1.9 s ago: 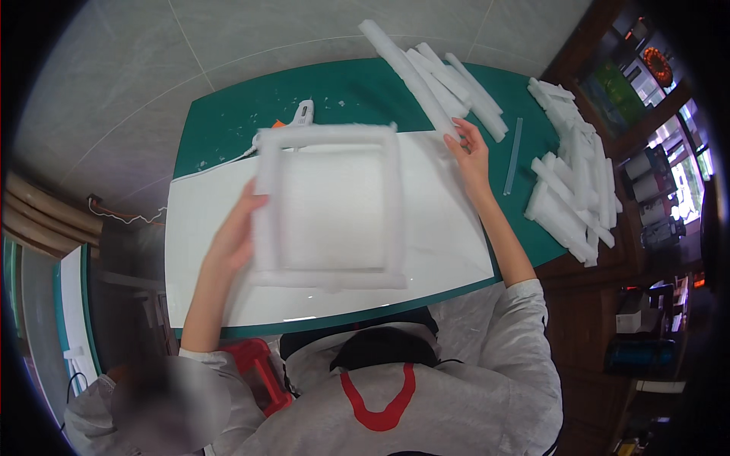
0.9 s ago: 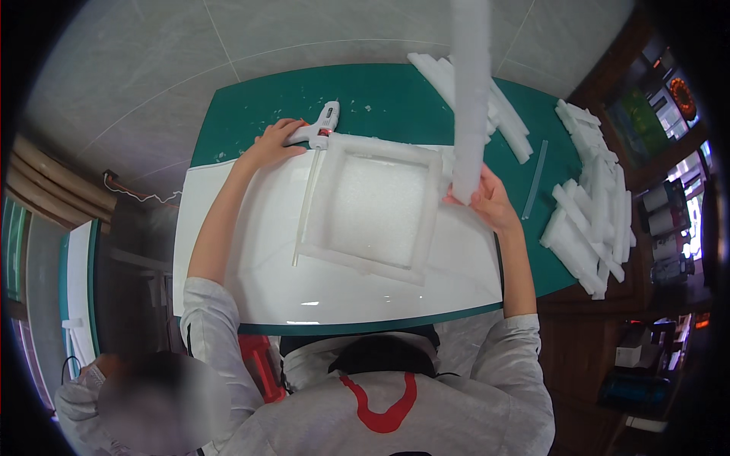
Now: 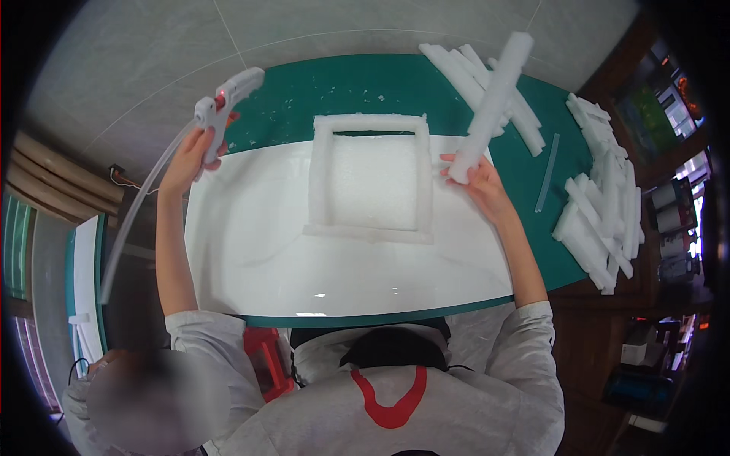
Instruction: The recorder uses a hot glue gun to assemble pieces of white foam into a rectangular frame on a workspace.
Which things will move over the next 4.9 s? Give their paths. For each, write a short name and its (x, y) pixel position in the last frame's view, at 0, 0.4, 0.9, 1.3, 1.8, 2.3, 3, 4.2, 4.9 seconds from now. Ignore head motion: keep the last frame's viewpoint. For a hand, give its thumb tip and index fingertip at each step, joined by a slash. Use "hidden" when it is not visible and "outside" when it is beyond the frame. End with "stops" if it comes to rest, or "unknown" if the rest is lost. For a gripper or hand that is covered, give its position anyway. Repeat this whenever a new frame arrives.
white hot glue gun: (221, 107) (250, 175) (245, 177) (247, 182) (242, 174) (377, 138) (384, 139) (239, 134) (270, 156)
long white foam strip: (493, 106) (489, 107) (485, 110) (485, 111) (484, 112) (489, 114) (483, 113) (390, 142) (368, 157)
left hand: (217, 128)/(225, 115) (245, 214)/(251, 186) (246, 207)/(249, 201) (251, 212)/(250, 201) (244, 203)/(249, 196) (358, 167)/(357, 166) (369, 165)/(363, 169) (228, 150)/(229, 132) (250, 180)/(257, 156)
right hand: (464, 173)/(450, 149) (479, 156)/(463, 144) (479, 156)/(464, 146) (478, 156)/(463, 146) (479, 155)/(463, 147) (484, 150)/(468, 146) (482, 150)/(466, 147) (466, 177)/(457, 152) (448, 173)/(427, 160)

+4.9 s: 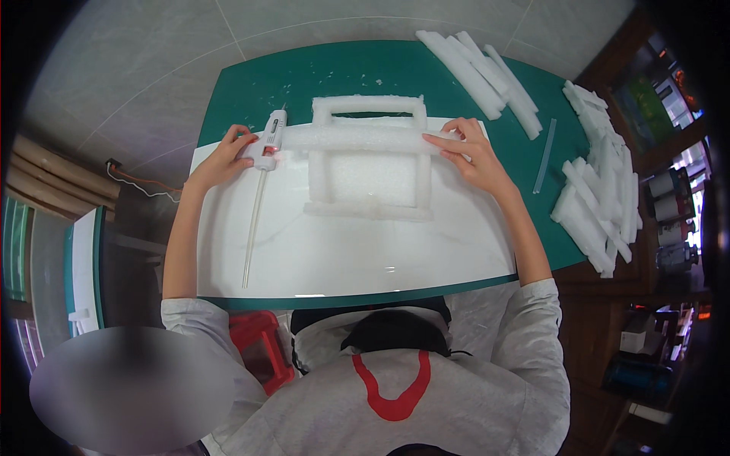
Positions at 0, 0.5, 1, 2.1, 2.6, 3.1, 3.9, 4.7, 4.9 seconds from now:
left hand: (250, 164)/(257, 140) (247, 157)/(254, 136) (322, 187)/(316, 139) (332, 199)/(310, 143) (328, 202)/(315, 144) (319, 192)/(314, 143) (323, 195)/(316, 144) (307, 160)/(315, 145) (300, 161)/(315, 144)
right hand: (446, 153)/(426, 140) (451, 154)/(424, 145) (459, 156)/(427, 143) (437, 165)/(426, 144) (429, 172)/(425, 144) (428, 170)/(424, 143) (427, 170)/(426, 143) (432, 166)/(425, 146) (433, 166)/(425, 147)

